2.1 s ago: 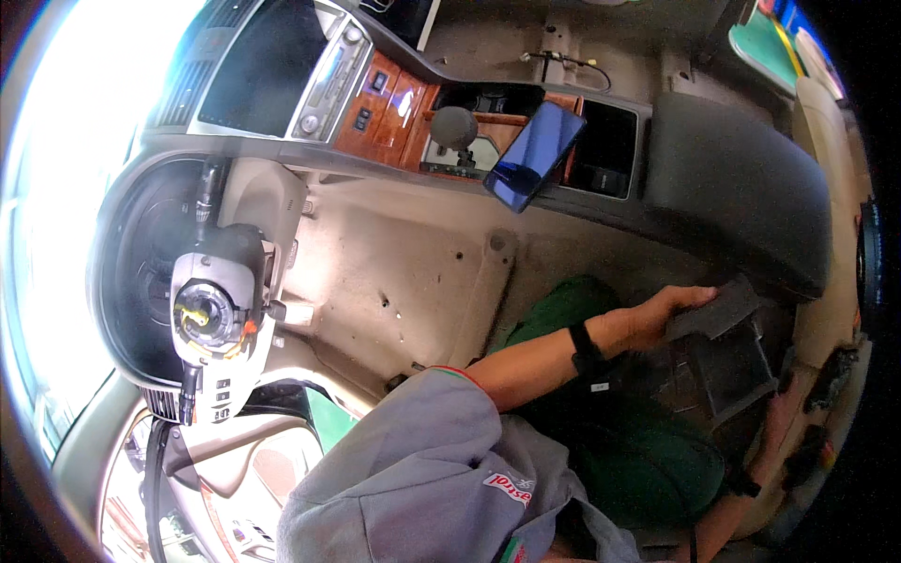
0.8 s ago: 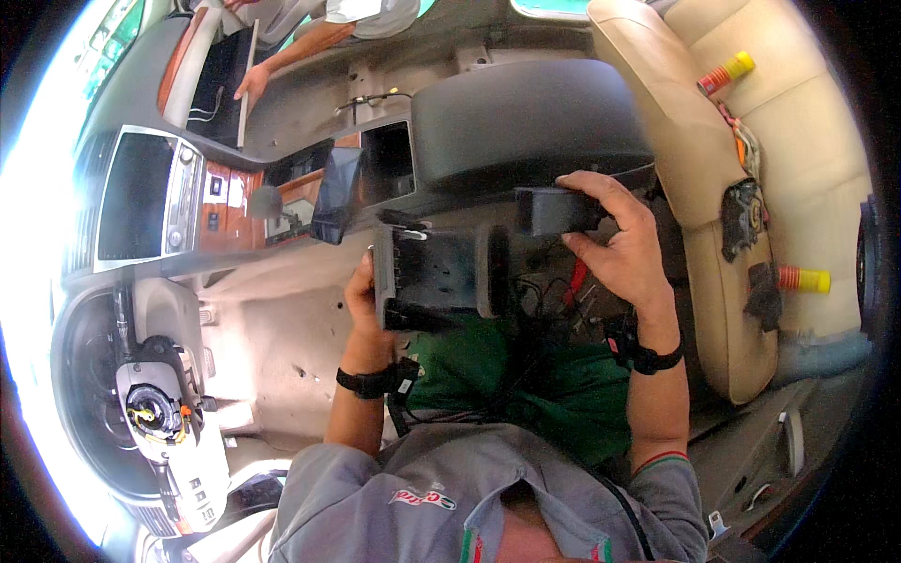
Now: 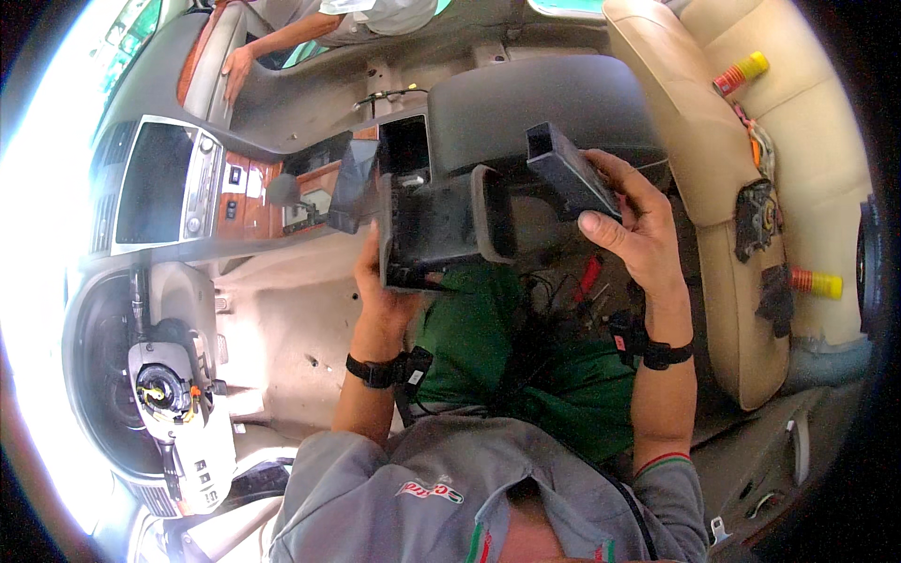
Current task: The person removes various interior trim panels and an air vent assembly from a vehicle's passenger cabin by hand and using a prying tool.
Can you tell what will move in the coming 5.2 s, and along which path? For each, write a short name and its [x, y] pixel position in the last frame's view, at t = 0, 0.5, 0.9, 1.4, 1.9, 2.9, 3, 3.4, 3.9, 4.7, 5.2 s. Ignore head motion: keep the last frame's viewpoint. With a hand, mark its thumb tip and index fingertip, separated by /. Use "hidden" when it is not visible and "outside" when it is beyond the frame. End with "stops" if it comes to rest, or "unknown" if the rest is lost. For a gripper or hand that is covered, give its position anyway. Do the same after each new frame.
grey and black air vent assembly: [442, 229] [456, 236] [454, 238] [460, 247] [476, 254] [466, 255] [466, 253] [482, 252] [485, 250] [472, 242] [488, 246]
small black rectangular plastic duct: [572, 173] [541, 208] [538, 210] [515, 231] [519, 216] [642, 165] [648, 164] [633, 199] [581, 210] [571, 212] [547, 226]
left hand: [367, 224]/[407, 208] [393, 223]/[425, 212] [388, 225]/[419, 210] [401, 231]/[434, 223] [410, 227]/[448, 223] [442, 261]/[458, 239] [425, 252]/[453, 234] [412, 227]/[455, 226] [419, 222]/[456, 219] [407, 224]/[440, 214] [418, 223]/[450, 215]
right hand: [582, 218]/[583, 155] [554, 247]/[559, 185] [553, 246]/[557, 184] [532, 263]/[529, 206] [539, 244]/[538, 197] [697, 146]/[661, 129] [697, 149]/[656, 126] [671, 149]/[610, 139] [579, 255]/[577, 193] [612, 191]/[593, 184] [580, 192]/[574, 207]

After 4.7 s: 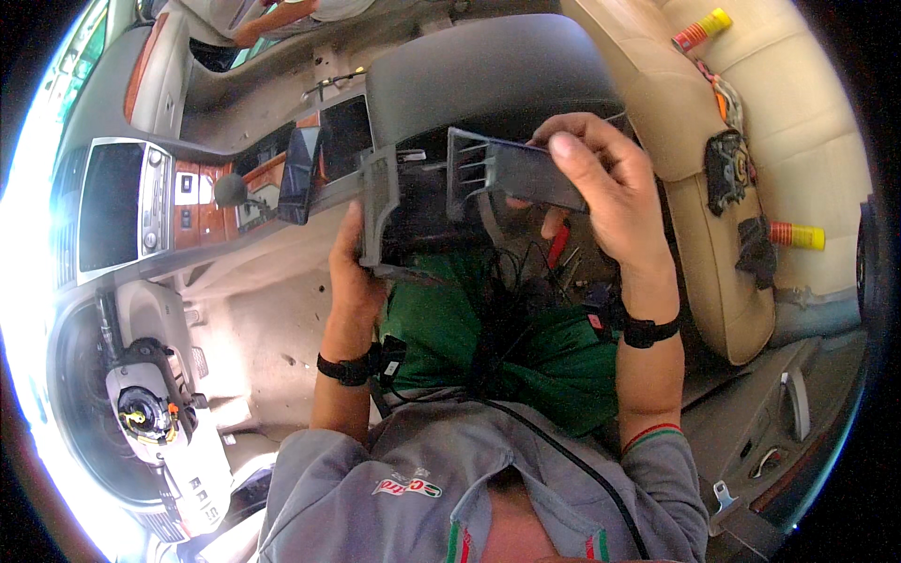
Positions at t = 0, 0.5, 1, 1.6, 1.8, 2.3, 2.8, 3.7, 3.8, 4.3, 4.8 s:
grey and black air vent assembly: [422, 218] [438, 220] [450, 221] [465, 224] [467, 229] [459, 230] [455, 244] [456, 241] [457, 241] [455, 248] [436, 251]
small black rectangular plastic duct: [515, 172] [493, 191] [504, 191] [512, 191] [511, 184] [502, 184] [491, 201] [481, 199] [482, 199] [483, 201] [462, 219]
left hand: [352, 207]/[386, 193] [362, 205]/[396, 193] [382, 204]/[412, 195] [397, 207]/[435, 201] [397, 203]/[440, 199] [387, 207]/[433, 203] [384, 221]/[428, 213] [385, 231]/[423, 219] [387, 232]/[424, 220] [378, 230]/[421, 219] [364, 239]/[403, 224]
right hand: [558, 143]/[538, 140] [525, 151]/[522, 168] [534, 141]/[523, 168] [543, 146]/[531, 161] [528, 181]/[530, 164] [500, 211]/[520, 162] [495, 242]/[508, 185] [495, 227]/[499, 180] [496, 223]/[498, 178] [495, 220]/[493, 178] [476, 248]/[464, 191]

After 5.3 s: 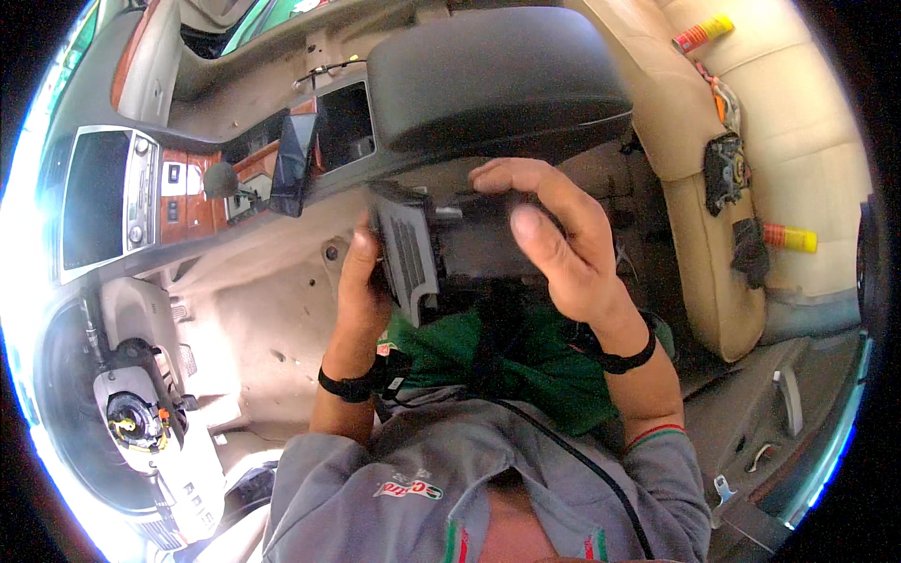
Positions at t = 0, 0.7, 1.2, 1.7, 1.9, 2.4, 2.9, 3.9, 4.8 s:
grey and black air vent assembly: [443, 253] [434, 246] [465, 247] [450, 268] [450, 275] [451, 281] [454, 282] [457, 282] [447, 287]
small black rectangular plastic duct: [490, 236] [481, 273] [506, 221] [494, 231] [490, 237] [496, 269] [503, 277] [507, 281] [499, 279]
left hand: [370, 234]/[397, 205] [419, 285]/[384, 193] [398, 226]/[404, 193] [389, 226]/[418, 202] [392, 229]/[426, 205] [409, 248]/[440, 196] [412, 254]/[435, 186] [417, 263]/[431, 181] [408, 265]/[422, 191]
right hand: [514, 220]/[495, 182] [510, 249]/[496, 206] [527, 196]/[510, 177] [490, 255]/[499, 199] [484, 260]/[498, 209] [488, 290]/[501, 252] [495, 300]/[506, 260] [501, 306]/[516, 272] [492, 300]/[512, 273]

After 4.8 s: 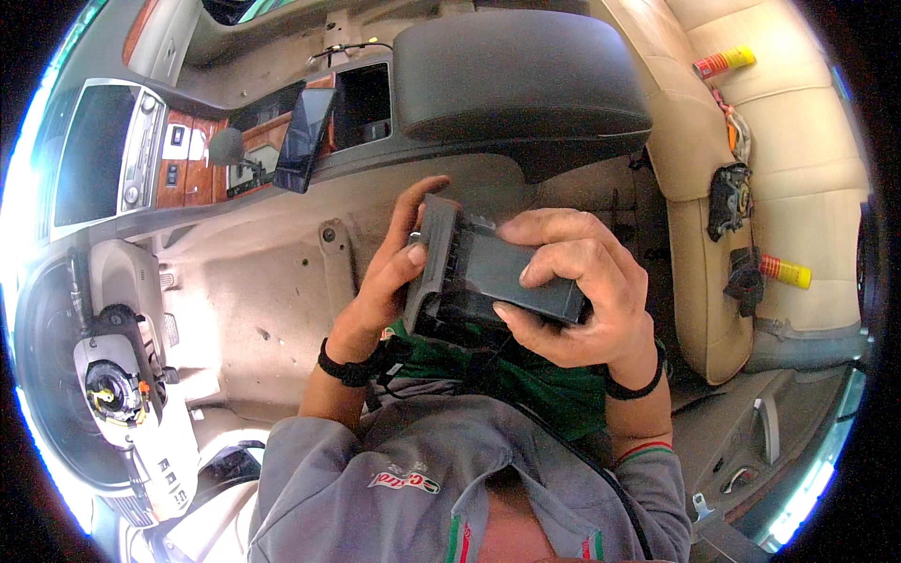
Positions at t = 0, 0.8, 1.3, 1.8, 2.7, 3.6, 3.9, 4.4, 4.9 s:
grey and black air vent assembly: [460, 281] [450, 283] [446, 286] [447, 288] [459, 274] [454, 271] [444, 271] [443, 267] [437, 271]
small black rectangular plastic duct: [518, 279] [508, 285] [503, 285] [503, 284] [521, 249] [515, 256] [509, 256] [510, 259] [509, 268]
left hand: [421, 254]/[439, 180] [415, 255]/[430, 182] [413, 261]/[426, 185] [413, 256]/[432, 187] [413, 227]/[444, 200] [407, 227]/[430, 197] [401, 224]/[423, 191] [399, 215]/[426, 186] [396, 213]/[424, 183]
right hand: [506, 299]/[534, 274] [495, 306]/[521, 285] [488, 310]/[513, 286] [488, 303]/[516, 282] [513, 267]/[526, 226] [512, 284]/[507, 226] [505, 286]/[498, 231] [509, 291]/[492, 244] [506, 299]/[499, 264]

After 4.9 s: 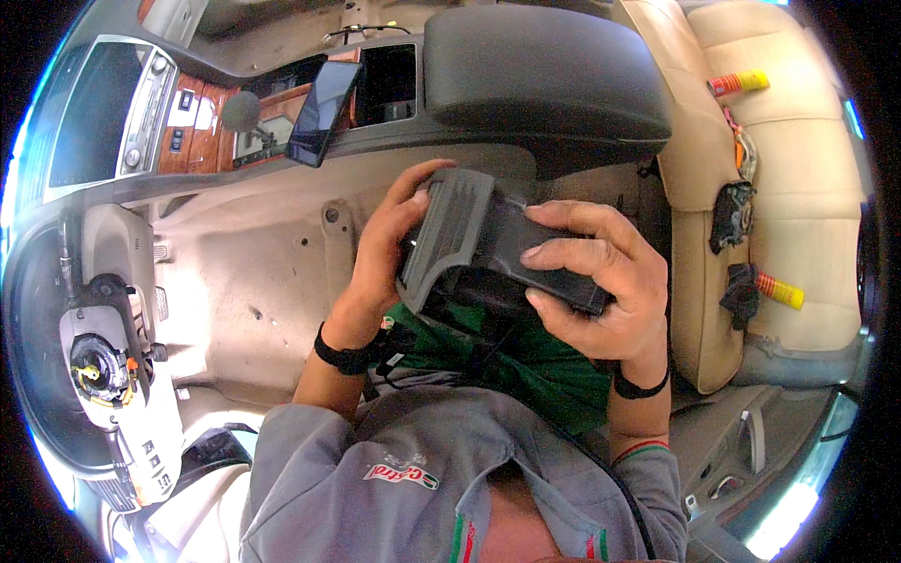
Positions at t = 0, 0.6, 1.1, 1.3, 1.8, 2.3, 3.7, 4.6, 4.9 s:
grey and black air vent assembly: [465, 256] [470, 245] [507, 247] [511, 245] [512, 249] [519, 239] [542, 153] [534, 102] outside
small black rectangular plastic duct: [545, 258] [518, 274] [498, 211] [506, 211] [515, 206] [522, 193] [623, 111] [566, 65] outside
left hand: [423, 193]/[451, 167] [455, 307]/[432, 149] [451, 255]/[475, 195] [448, 252]/[473, 195] [462, 244]/[487, 205] [468, 216]/[491, 197] [487, 207]/[430, 117] [399, 124]/[433, 119] [358, 76]/[380, 65]
right hand: [537, 289]/[538, 252] [520, 303]/[529, 285] [585, 223]/[559, 153] [574, 223]/[537, 170] [575, 199]/[539, 186] [587, 185]/[544, 170] [605, 176]/[576, 151] [603, 124]/[549, 111] [582, 113]/[550, 102]

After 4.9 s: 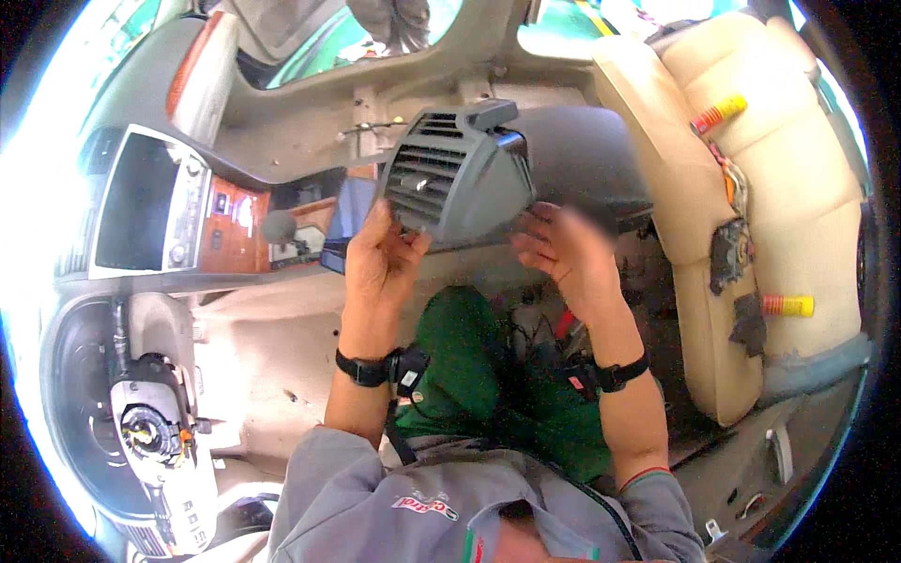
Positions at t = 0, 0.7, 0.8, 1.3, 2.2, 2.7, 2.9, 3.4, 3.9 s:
grey and black air vent assembly: [456, 176] [335, 62] [328, 55] [308, 31] [292, 23] outside stops
left hand: [379, 202]/[395, 190] [295, 113]/[303, 112] [290, 99]/[295, 100] [268, 58]/[272, 63] [273, 49]/[263, 45] [311, 62]/[313, 63] [365, 101]/[366, 99] [414, 191]/[402, 180] [434, 228]/[423, 216]
right hand: [566, 214]/[540, 205] [543, 190]/[549, 174] [541, 189]/[547, 173] [543, 194]/[547, 178] [543, 211]/[546, 186] [543, 211]/[546, 188] [545, 212]/[547, 190] [542, 211]/[545, 190] [543, 203]/[545, 188]

